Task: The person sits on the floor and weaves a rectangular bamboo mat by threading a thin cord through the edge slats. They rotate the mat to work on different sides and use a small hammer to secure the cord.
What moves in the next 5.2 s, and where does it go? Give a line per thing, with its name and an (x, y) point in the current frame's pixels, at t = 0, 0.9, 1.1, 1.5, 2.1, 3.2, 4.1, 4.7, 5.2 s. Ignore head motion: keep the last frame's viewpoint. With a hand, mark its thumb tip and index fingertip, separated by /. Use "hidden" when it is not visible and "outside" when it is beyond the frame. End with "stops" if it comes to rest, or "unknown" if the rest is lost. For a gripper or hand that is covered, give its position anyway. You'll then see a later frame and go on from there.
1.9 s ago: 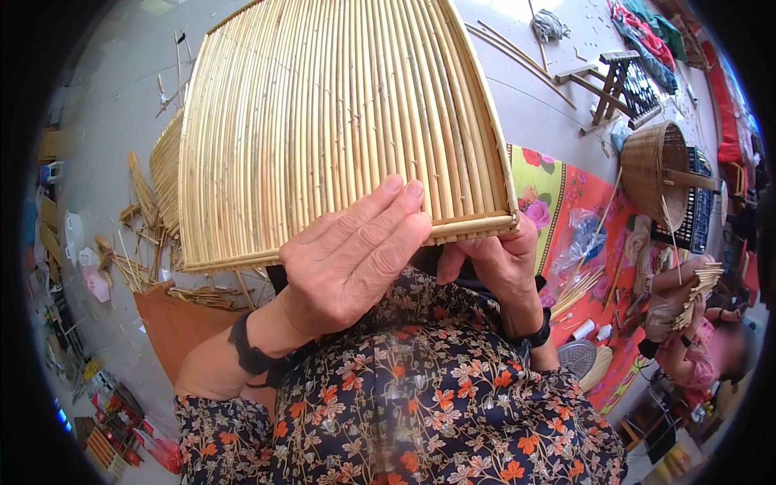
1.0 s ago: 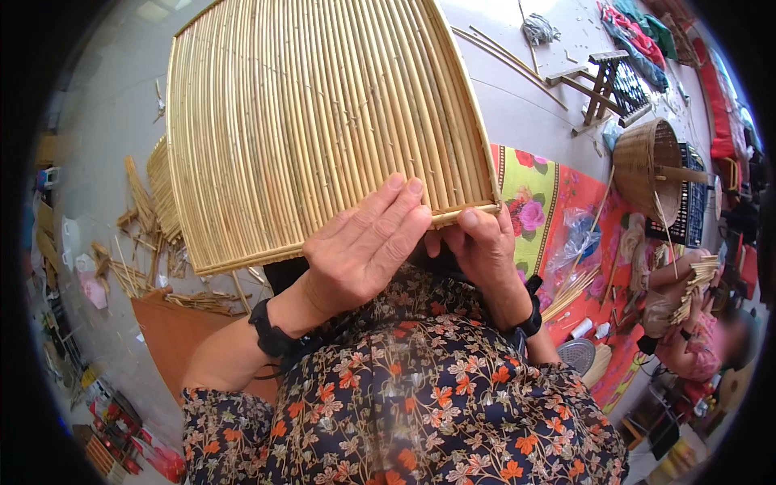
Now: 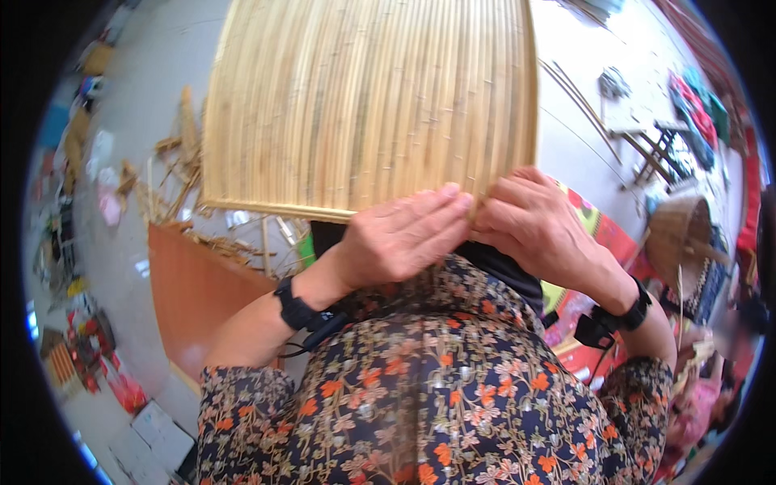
rectangular bamboo mat: (373, 79) (376, 72) (378, 66) (378, 70) (403, 87) (411, 84) (395, 77) (408, 84) (396, 85)
needle with thin white cord: hidden hidden hidden hidden hidden hidden (466, 214) (473, 220) (497, 178)
left hand: (446, 232)/(465, 219) (450, 235)/(466, 228) (446, 235)/(466, 227) (445, 236)/(464, 229) (440, 231)/(455, 225) (465, 242)/(470, 237) (461, 221)/(461, 213) (460, 223)/(472, 217) (454, 247)/(467, 233)
right hand: (482, 237)/(492, 225) (496, 246)/(508, 215) (488, 244)/(492, 231) (475, 243)/(479, 237) (488, 249)/(517, 194) (476, 247)/(486, 240) (473, 243)/(480, 235) (473, 234)/(480, 218) (496, 198)/(495, 195)

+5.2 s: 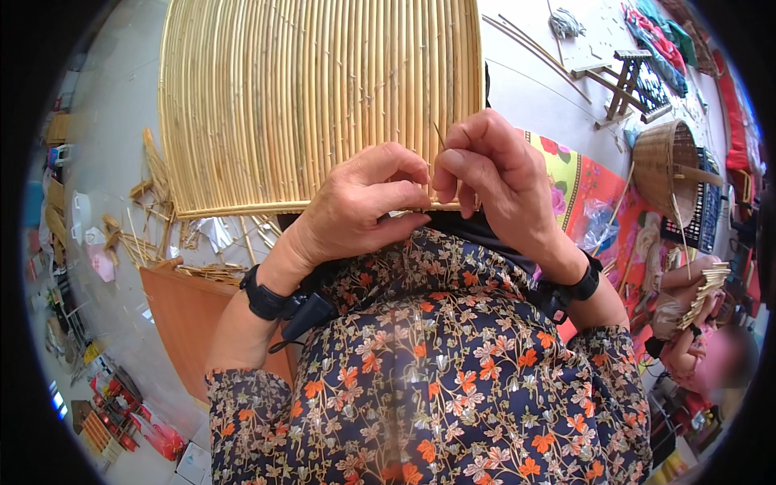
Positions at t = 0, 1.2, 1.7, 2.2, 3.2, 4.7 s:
rectangular bamboo mat: (318, 73) (323, 105) (316, 113) (320, 126) stops
needle with thin white cord: (440, 137) (431, 37) outside (421, 224) (422, 230) (411, 248)
left hand: (419, 219)/(427, 202) (386, 226)/(382, 225) (376, 222)/(378, 231) (366, 235)/(367, 241) (363, 238)/(362, 244) (362, 245)/(361, 252)
right hand: (444, 157)/(444, 155) (436, 56)/(421, 56) (490, 7)/(468, 23) (447, 209)/(446, 200) (447, 213)/(446, 204) (439, 238)/(435, 217)

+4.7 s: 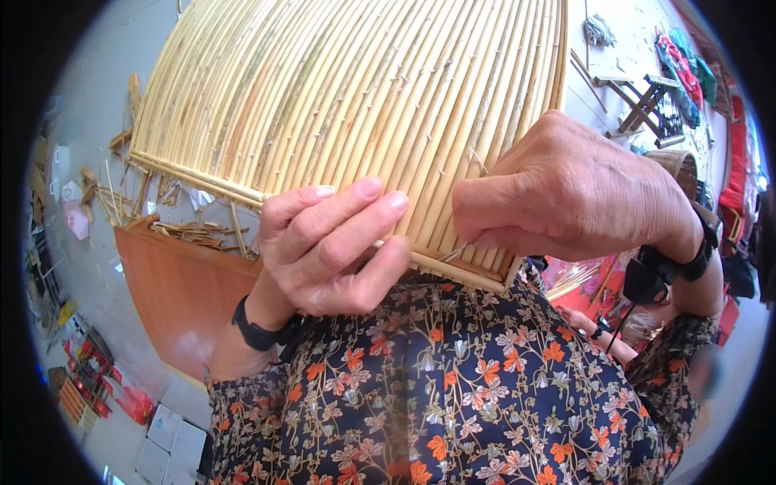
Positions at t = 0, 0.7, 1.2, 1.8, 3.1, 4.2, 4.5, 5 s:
rectangular bamboo mat: (358, 87) (353, 82) (356, 80) (362, 73) (353, 71) (381, 18) (397, 15) (402, 26)
needle with thin white cord: (455, 252) (459, 250) (455, 253) (442, 256) (468, 239) (479, 147) (473, 139) (488, 255)
left hand: (390, 237)/(393, 247) (398, 235)/(396, 244) (386, 236)/(399, 232) (398, 229)/(395, 235) (399, 222)/(401, 222) (428, 181)/(444, 164) (426, 177)/(437, 154) (422, 173)/(453, 166)
right hand: (485, 244)/(489, 223) (490, 229)/(489, 222) (490, 235)/(485, 218) (457, 243)/(453, 228) (462, 252)/(440, 189) (472, 226)/(472, 207) (438, 252)/(456, 246) (488, 365)/(494, 353)

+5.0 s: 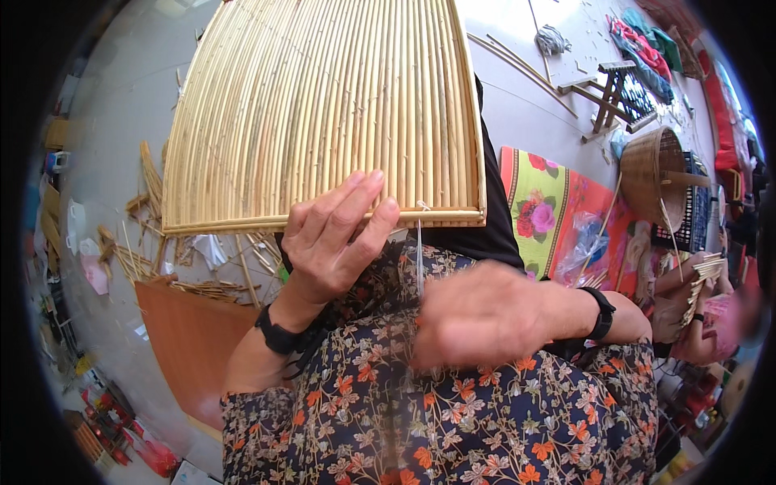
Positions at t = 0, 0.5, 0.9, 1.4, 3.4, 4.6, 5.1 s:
rectangular bamboo mat: (330, 97) (320, 108) (318, 114) (310, 119) (290, 131) (210, 134) (388, 186)
needle with thin white cord: (420, 267) (471, 265) (468, 299) (418, 302) (439, 240) (365, 182) (474, 193)
left hand: (374, 212)/(389, 200) (378, 222)/(392, 211) (386, 241)/(412, 223) (391, 243)/(421, 222) (375, 228)/(386, 191) (310, 186)/(320, 144) (388, 181)/(431, 151)
right hand: (439, 366)/(440, 353) (522, 347)/(521, 327) (522, 389)/(525, 368) (439, 385)/(436, 369) (481, 264)/(462, 235) (389, 141)/(393, 143) (498, 170)/(494, 178)

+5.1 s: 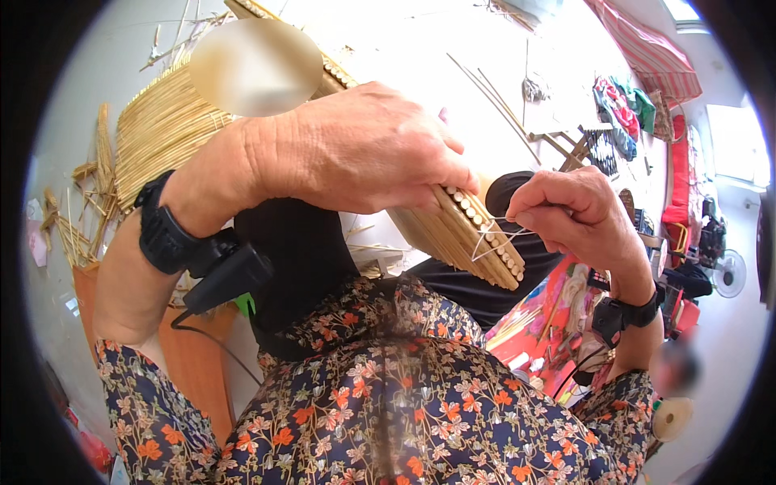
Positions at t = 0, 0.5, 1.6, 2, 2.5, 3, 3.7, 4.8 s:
rectangular bamboo mat: (418, 209) (353, 138) (370, 152) (341, 140) (342, 146) (343, 142) (358, 132) (345, 114)
needle with thin white cord: (495, 230) (474, 279) (459, 293) (457, 288) (456, 289) (465, 280) (468, 276) (454, 267)
left hand: (418, 204)/(468, 186) (420, 248)/(442, 234) (397, 276)/(427, 253) (396, 270)/(417, 249) (404, 260)/(420, 249) (415, 258)/(427, 244) (404, 267)/(420, 249) (447, 261)/(428, 235)
right hand: (521, 216)/(515, 222) (500, 274)/(488, 268) (487, 305)/(476, 293) (485, 290)/(469, 277) (473, 290)/(459, 280) (485, 283)/(476, 274) (511, 270)/(504, 195) (469, 272)/(444, 208)

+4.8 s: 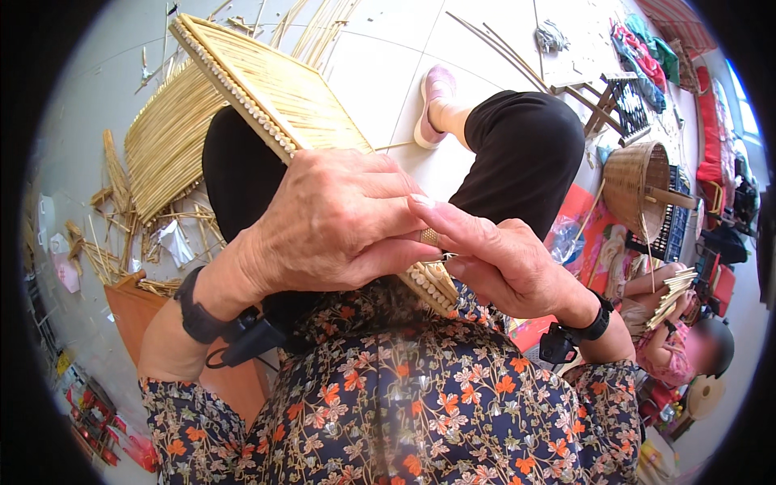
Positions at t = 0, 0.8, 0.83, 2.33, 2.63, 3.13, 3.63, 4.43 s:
rectangular bamboo mat: (297, 115) (297, 115) (298, 116) (365, 181) (368, 178) (367, 175) (382, 164) (406, 156)
needle with thin white cord: (439, 258) (443, 262) (443, 262) (469, 257) (465, 257) (459, 258) (482, 233) (508, 237)
left hand: (430, 253)/(407, 227) (424, 254)/(417, 225) (423, 256)/(420, 224) (395, 239)/(421, 222) (397, 238)/(420, 222) (396, 237)/(421, 221) (415, 213)/(452, 197) (439, 207)/(469, 190)
right hand: (462, 259)/(417, 198) (455, 272)/(418, 208) (457, 272)/(421, 208) (484, 264)/(472, 254) (482, 264)/(469, 255) (476, 264)/(459, 256) (504, 238)/(486, 230) (517, 233)/(513, 232)

